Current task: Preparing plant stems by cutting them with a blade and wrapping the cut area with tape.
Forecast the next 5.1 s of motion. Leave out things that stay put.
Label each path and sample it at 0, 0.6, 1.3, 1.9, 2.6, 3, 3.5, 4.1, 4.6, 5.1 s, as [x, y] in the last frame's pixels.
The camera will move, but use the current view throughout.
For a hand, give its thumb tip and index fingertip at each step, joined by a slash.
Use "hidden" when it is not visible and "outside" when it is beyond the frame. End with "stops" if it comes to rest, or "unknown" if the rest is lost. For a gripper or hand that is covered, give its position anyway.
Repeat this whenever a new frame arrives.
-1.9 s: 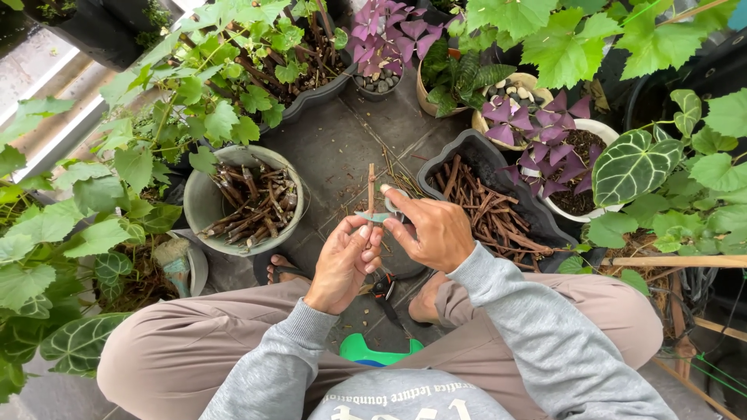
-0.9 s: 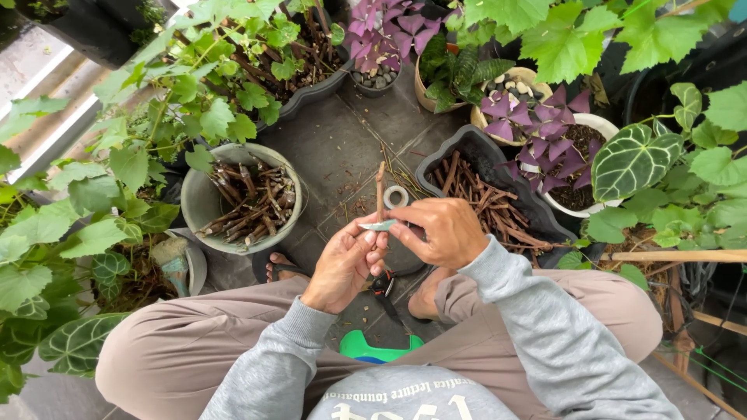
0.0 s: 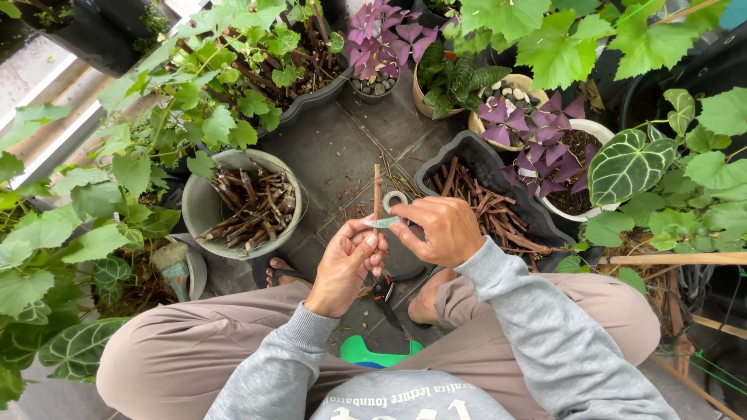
brown plant stem cutting: [377, 208] [376, 209] [388, 218] [381, 212] [375, 206] [381, 208] [377, 208] [381, 209] [384, 219] [384, 225]
small black-handled knife: [397, 222] [404, 226] [418, 198] [411, 199] [397, 212] [410, 196] [399, 223] [405, 225] [421, 190] [401, 206]
left hand: [374, 237]/[379, 220] [372, 236]/[379, 219] [383, 245]/[392, 227] [378, 241]/[380, 220] [374, 238]/[378, 217] [374, 236]/[383, 216] [373, 234]/[380, 217] [375, 238]/[383, 220] [384, 247]/[384, 227] [385, 249]/[385, 231]
right hand: [391, 223]/[395, 214] [392, 224]/[391, 216] [408, 199]/[409, 190] [408, 198]/[396, 178] [398, 212]/[396, 183] [413, 195]/[404, 199] [393, 222]/[390, 209] [394, 223]/[391, 210] [422, 182]/[411, 155] [398, 207]/[387, 190]

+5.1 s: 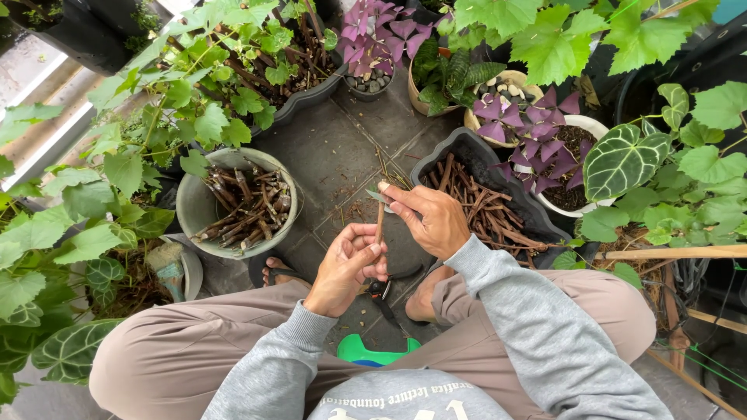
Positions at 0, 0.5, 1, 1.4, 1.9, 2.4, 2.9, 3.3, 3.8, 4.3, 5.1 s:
brown plant stem cutting: [379, 224] [330, 203] [320, 201] [314, 205] [308, 173] [304, 155] [314, 158] [315, 165] [311, 171] [311, 180] [311, 154]
small black-handled knife: [392, 203] [379, 230] [362, 236] stops
black and orange pruning shears: [379, 291] [379, 291] [379, 291] [372, 275] [373, 209] [376, 209] [369, 195] [367, 200] [364, 204] [364, 207] [355, 210]
left hand: [380, 247]/[380, 230] [330, 214]/[346, 207] [325, 214]/[332, 208] [323, 216]/[327, 203] [302, 190]/[321, 180] [285, 160]/[297, 163] [295, 156]/[302, 160] [294, 160]/[304, 168] [296, 163]/[301, 173] [299, 170]/[302, 182] [293, 156]/[292, 170]
right hand: [393, 205]/[382, 188] [384, 234]/[375, 223] [368, 318]/[372, 265] [378, 288]/[371, 258] [364, 227]/[361, 192] [393, 209]/[376, 210] [377, 196]/[368, 211] [377, 196]/[375, 222] [368, 203]/[382, 232] [362, 219]/[387, 238] [355, 206]/[369, 246]

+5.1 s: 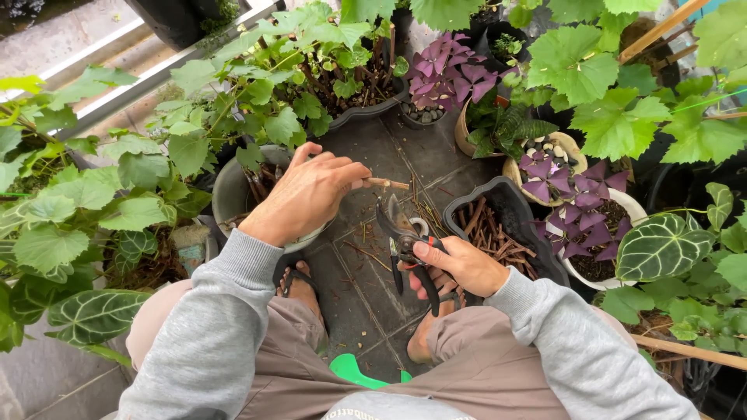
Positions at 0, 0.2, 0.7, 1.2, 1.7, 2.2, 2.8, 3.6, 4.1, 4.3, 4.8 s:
brown plant stem cutting: [377, 182] [380, 183] [377, 186] [368, 159] [383, 178] [385, 187] [394, 198] [396, 204] [386, 206] [388, 204] [392, 210]
black and orange pruning shears: [411, 247] [413, 241] [418, 240] [413, 241] [425, 210] [425, 212] [443, 211] [440, 205] [439, 212] [429, 218] [431, 220]
left hand: [360, 181]/[354, 193] [364, 185]/[356, 200] [363, 181]/[354, 197] [361, 180]/[359, 180] [395, 197]/[390, 194] [398, 206]/[390, 210] [405, 217]/[394, 216] [404, 227]/[392, 225] [395, 223]/[384, 225] [399, 226]/[387, 226] [399, 231]/[389, 229]
right hand: [410, 243]/[412, 283] [418, 235]/[413, 276] [416, 235]/[430, 282] [404, 252]/[401, 234] [410, 243]/[431, 188] [410, 242]/[436, 188] [448, 199]/[421, 216] [421, 226]/[450, 177] [424, 244]/[437, 191] [416, 250]/[429, 199] [420, 246]/[431, 201]

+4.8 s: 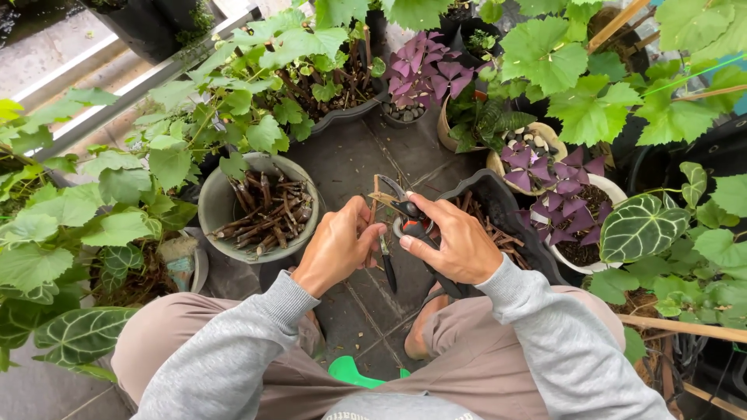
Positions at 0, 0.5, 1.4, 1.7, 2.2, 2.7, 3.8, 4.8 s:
black and orange pruning shears: [413, 215] [444, 184] [418, 218] [421, 211] [429, 203] [419, 224] stops
left hand: [382, 227]/[372, 227] [393, 231]/[382, 231] [387, 225]/[377, 227] [391, 235]/[382, 236] [375, 209]/[381, 213] [373, 210]/[387, 212] [379, 214]/[390, 221] [389, 227]/[393, 236]
right hand: [404, 241]/[412, 196] [420, 203]/[447, 166] [400, 247]/[413, 198] [401, 237]/[418, 191] [411, 221]/[425, 173] [403, 249]/[412, 198] [405, 241]/[417, 194] [400, 243]/[419, 194]

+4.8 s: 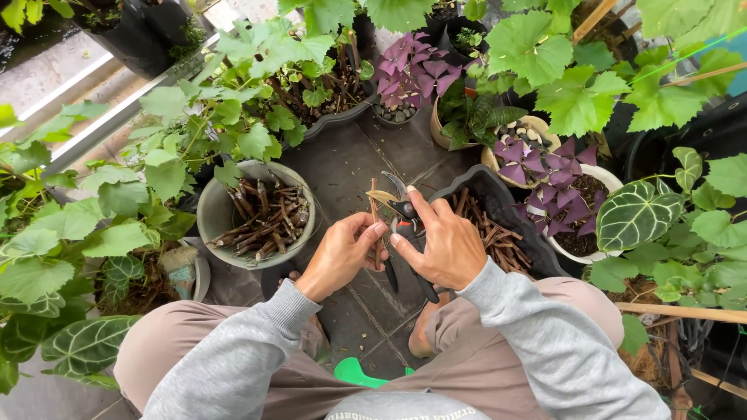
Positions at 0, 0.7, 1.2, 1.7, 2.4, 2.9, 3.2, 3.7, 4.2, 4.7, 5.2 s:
brown plant stem cutting: [376, 217] [381, 222] [368, 204] [365, 206] [365, 208] [371, 210] [372, 207] [372, 210] [353, 193] [345, 183] [354, 181]
small black-handled knife: [390, 268] [390, 268] [390, 268] [390, 268] [390, 268] [390, 268] [390, 268] [390, 268] [390, 268] [384, 267] [388, 226]
black and orange pruning shears: [406, 213] [408, 238] [359, 274] stops
left hand: [381, 225]/[387, 234] [388, 233]/[392, 238] [372, 215]/[383, 214] [372, 218]/[379, 224] [371, 217]/[378, 226] [376, 218]/[384, 223] [379, 222]/[371, 229] [380, 224]/[368, 227] [355, 204]/[368, 208] [342, 203]/[364, 191] [354, 199]/[365, 189]
right hand: [394, 240]/[411, 192] [390, 253]/[406, 218] [362, 238]/[372, 236] [366, 198]/[369, 201] [367, 200]/[366, 202] [396, 185]/[391, 194] [377, 189]/[375, 201] [389, 182]/[383, 194] [409, 171]/[399, 167] [377, 253]/[385, 254] [392, 228]/[400, 225]

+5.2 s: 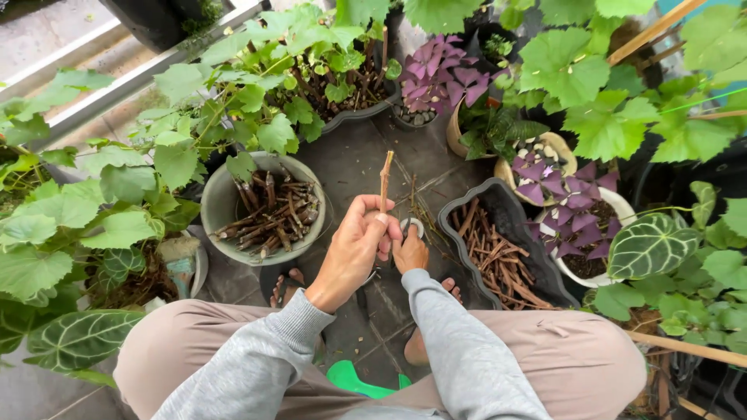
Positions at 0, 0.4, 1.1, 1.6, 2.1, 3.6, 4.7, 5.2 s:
brown plant stem cutting: [383, 198] [405, 203] [411, 206] [411, 211] [410, 212] [406, 205] [400, 205] [400, 200]
small black-handled knife: [401, 245] [434, 183] [431, 194] [428, 199] [432, 201] [419, 221] [417, 232] [446, 205]
left hand: [382, 218]/[393, 208] [401, 229]/[412, 218] [401, 229]/[412, 221] [402, 230]/[412, 223] [403, 228]/[412, 223] [399, 225]/[404, 217] [398, 225]/[405, 215] [391, 217]/[400, 209]
right hand: [398, 236]/[406, 233] [443, 180]/[435, 175] [435, 189]/[428, 191] [430, 196]/[425, 196] [432, 197]/[426, 198] [415, 216]/[408, 218] [408, 220]/[412, 229] [446, 193]/[433, 200]

